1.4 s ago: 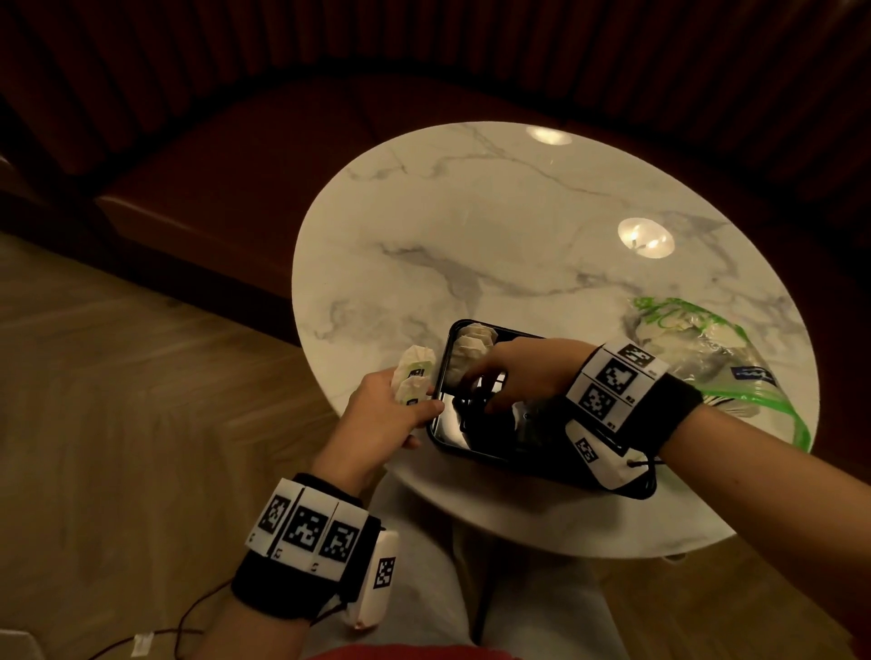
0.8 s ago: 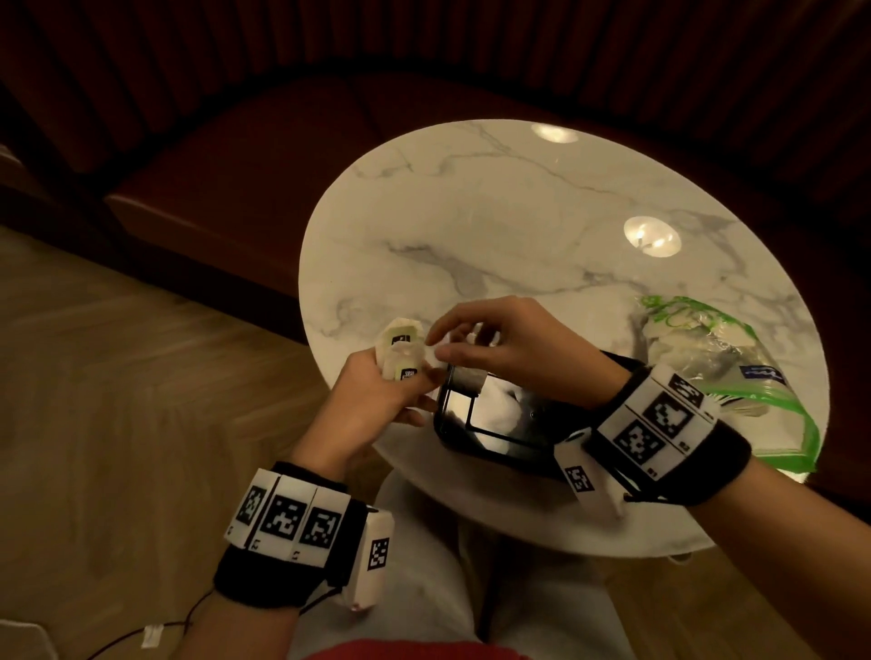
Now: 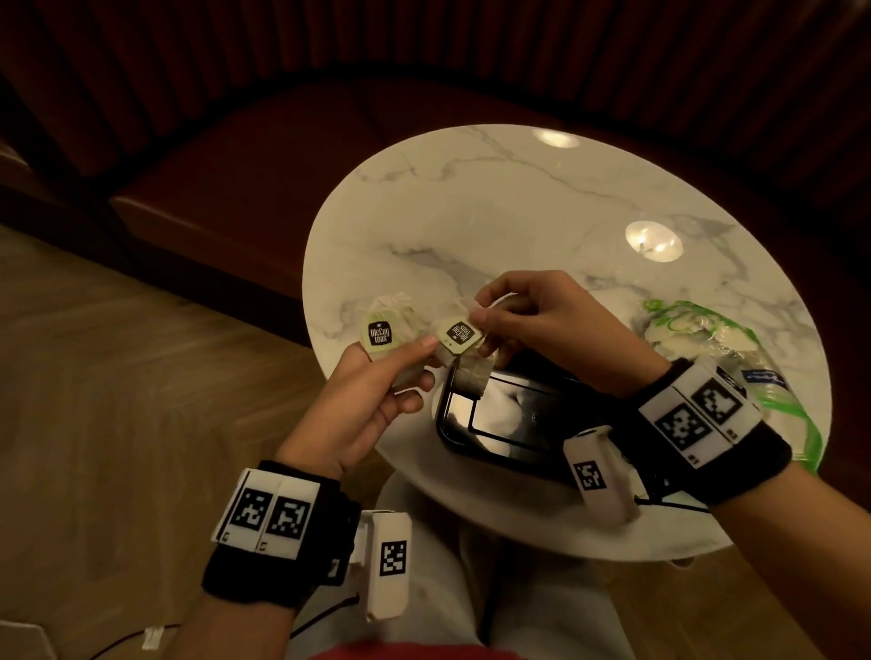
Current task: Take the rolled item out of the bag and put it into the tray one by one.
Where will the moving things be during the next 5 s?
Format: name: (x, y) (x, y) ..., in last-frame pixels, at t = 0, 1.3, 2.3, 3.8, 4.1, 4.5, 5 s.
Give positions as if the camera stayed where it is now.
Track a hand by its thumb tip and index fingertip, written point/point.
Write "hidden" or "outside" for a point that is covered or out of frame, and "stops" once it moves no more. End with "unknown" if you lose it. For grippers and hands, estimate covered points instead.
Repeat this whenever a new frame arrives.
small bunch of tagged tea bags: (388, 327) (423, 375) (420, 367) (425, 374) stops
rolled tea bag: (465, 354) (468, 369) (471, 375) (463, 381) stops
left hand: (434, 341)/(444, 336) (446, 401)/(438, 399) (458, 395)/(450, 380) (447, 405)/(447, 389) stops
right hand: (473, 311)/(474, 314) (473, 366)/(494, 360) (440, 360)/(432, 347) (485, 373)/(487, 371) (491, 417)/(460, 413) (492, 422)/(469, 423) (486, 423)/(479, 420)

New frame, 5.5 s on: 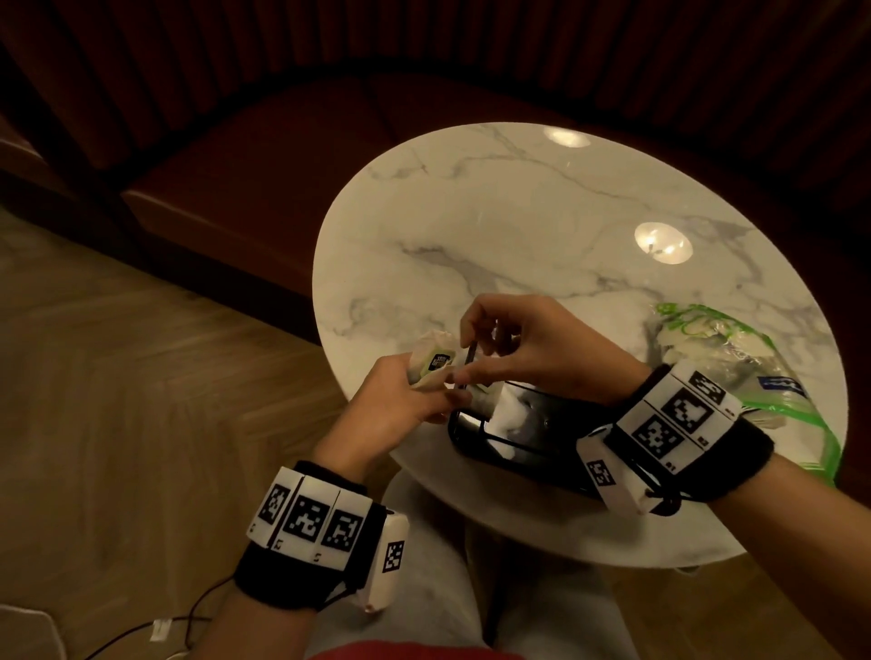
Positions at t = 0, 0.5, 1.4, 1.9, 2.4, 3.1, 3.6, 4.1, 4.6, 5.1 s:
small bunch of tagged tea bags: (434, 359) (426, 363) (439, 376) (442, 378) (444, 379) (437, 364) (488, 367) (483, 372) (493, 393) (480, 392)
rolled tea bag: hidden (484, 371) (477, 398) (480, 390) (483, 387) (487, 387) hidden hidden hidden hidden
left hand: (466, 393)/(466, 375) (461, 392)/(447, 380) (459, 416)/(455, 401) (457, 414)/(463, 401) (457, 415)/(467, 405) (467, 397)/(461, 378) (466, 366)/(484, 375) (458, 351)/(473, 358) (456, 381)/(456, 364) (458, 397)/(462, 373)
right hand: (454, 374)/(462, 348) (496, 347)/(494, 344) (493, 395)/(489, 394) (493, 424)/(464, 421) (490, 426)/(489, 424) (475, 341)/(461, 333) (488, 331)/(481, 327) (488, 334)/(486, 309) (502, 378)/(499, 377) (476, 381)/(478, 379)

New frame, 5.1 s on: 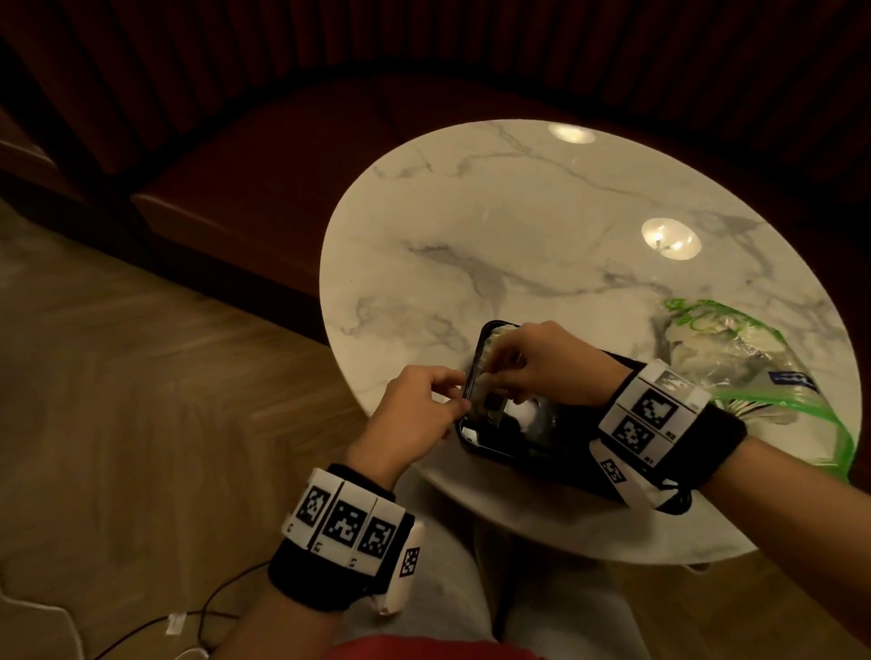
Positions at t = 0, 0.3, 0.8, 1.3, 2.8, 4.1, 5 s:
clear zip bag with green trim: (751, 370) (751, 370) (751, 370) (751, 370) (859, 403) (813, 418) (813, 418)
bunch of pale tea bags: hidden hidden hidden hidden hidden (730, 390) (607, 381)
left hand: (464, 394)/(468, 370) (461, 401)/(467, 373) (462, 402)/(468, 377) (467, 390)/(470, 368) (725, 436)/(755, 414) (739, 356)/(732, 352) (626, 342)/(652, 381)
right hand: (483, 378)/(485, 376) (494, 408)/(492, 405) (507, 419)/(495, 418) (506, 421)/(482, 407) (711, 401)/(717, 406) (799, 361)/(722, 349) (616, 373)/(589, 364)

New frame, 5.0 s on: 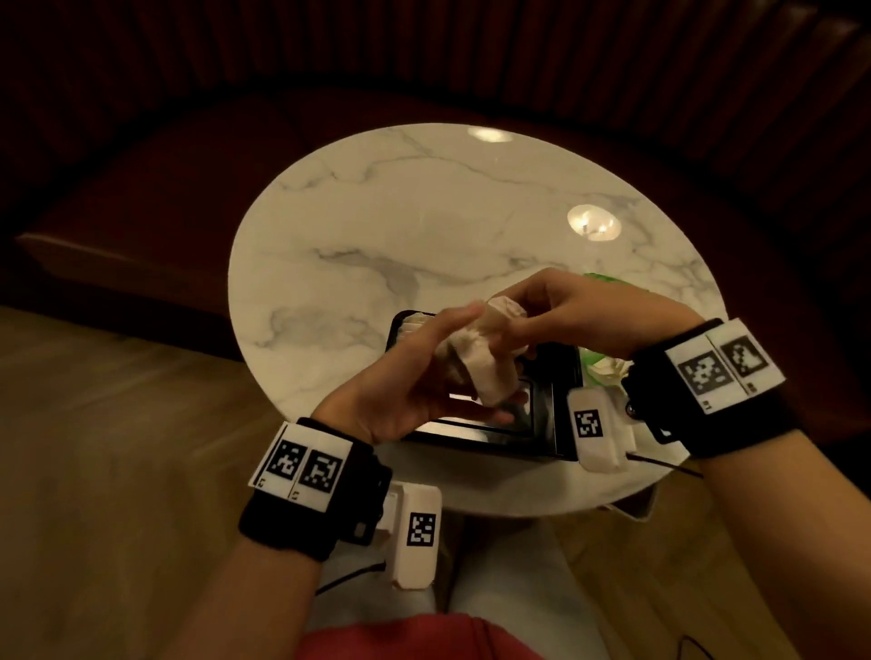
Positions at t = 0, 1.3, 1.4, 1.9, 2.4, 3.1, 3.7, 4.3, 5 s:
bunch of pale tea bags: (486, 348) (411, 291) (407, 290) (410, 299) (377, 299) (360, 288) (349, 330) (364, 365) (369, 370)
rolled tea bag: hidden hidden hidden (449, 302) (449, 296) (428, 320) (418, 394) (402, 395) (408, 394)
left hand: (490, 310)/(525, 343) (444, 297)/(448, 291) (442, 293)/(445, 290) (438, 317)/(434, 298) (427, 308)/(417, 307) (408, 307)/(390, 299) (375, 333)/(375, 339) (391, 380)/(386, 379) (394, 380)/(393, 381)
right hand: (493, 340)/(472, 336) (449, 311)/(454, 280) (445, 315)/(455, 273) (451, 302)/(448, 263) (466, 295)/(469, 284) (454, 302)/(444, 305) (416, 377)/(411, 378) (407, 376)/(403, 363) (454, 403)/(420, 412)

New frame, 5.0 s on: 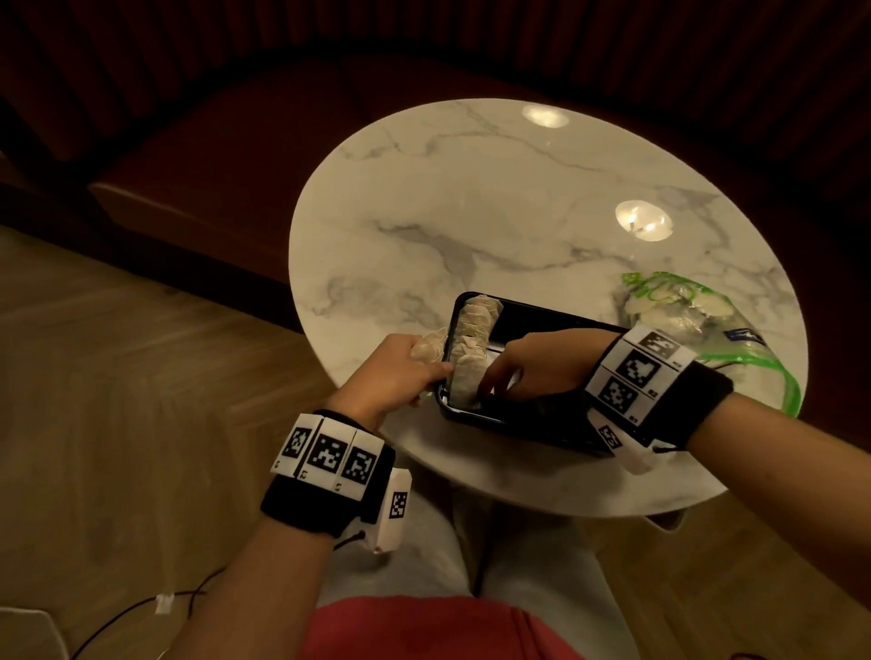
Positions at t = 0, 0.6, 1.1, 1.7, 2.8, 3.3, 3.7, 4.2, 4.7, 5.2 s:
bunch of pale tea bags: (429, 348) (432, 348) (431, 347) (426, 333) (430, 304) (372, 289) (427, 273) (435, 261) (433, 260) (454, 287)
rolled tea bag: hidden hidden hidden hidden (479, 290) (488, 266) (481, 279) (474, 268) (475, 267) (486, 306)
left hand: (452, 362)/(452, 363) (453, 362)/(455, 362) (451, 360)/(452, 364) (405, 264)/(451, 309) (459, 313)/(456, 309) (397, 286)/(398, 297) (461, 290)/(458, 286) (460, 275)/(459, 270) (465, 277)/(460, 266) (473, 313)/(472, 307)
right hand: (510, 392)/(472, 397) (500, 402)/(465, 400) (483, 397)/(452, 392) (448, 315)/(447, 313) (484, 261)/(477, 266) (503, 233)/(489, 230) (491, 233)/(478, 226) (448, 325)/(434, 322) (477, 330)/(459, 336) (517, 259)/(508, 262)

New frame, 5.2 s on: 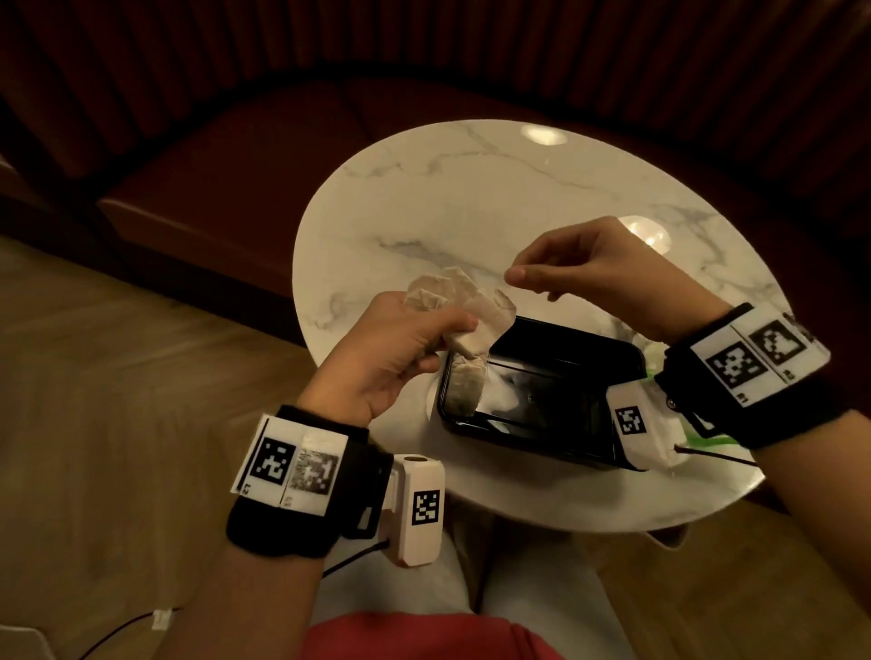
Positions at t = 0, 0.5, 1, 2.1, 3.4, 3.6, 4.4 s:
rolled tea bag: (485, 321) (474, 314) (473, 319) (471, 320) (470, 325) (478, 337) (455, 316)
left hand: (472, 328)/(472, 322) (462, 313)/(462, 301) (467, 300)/(462, 304) (476, 303)/(473, 300) (479, 312)/(473, 317) (489, 326)/(484, 323) (462, 288)/(467, 291)
right hand: (515, 276)/(506, 279) (509, 283)/(488, 286) (514, 254)/(493, 282) (501, 275)/(488, 253) (522, 305)/(496, 305) (519, 293)/(494, 278) (527, 242)/(490, 222)

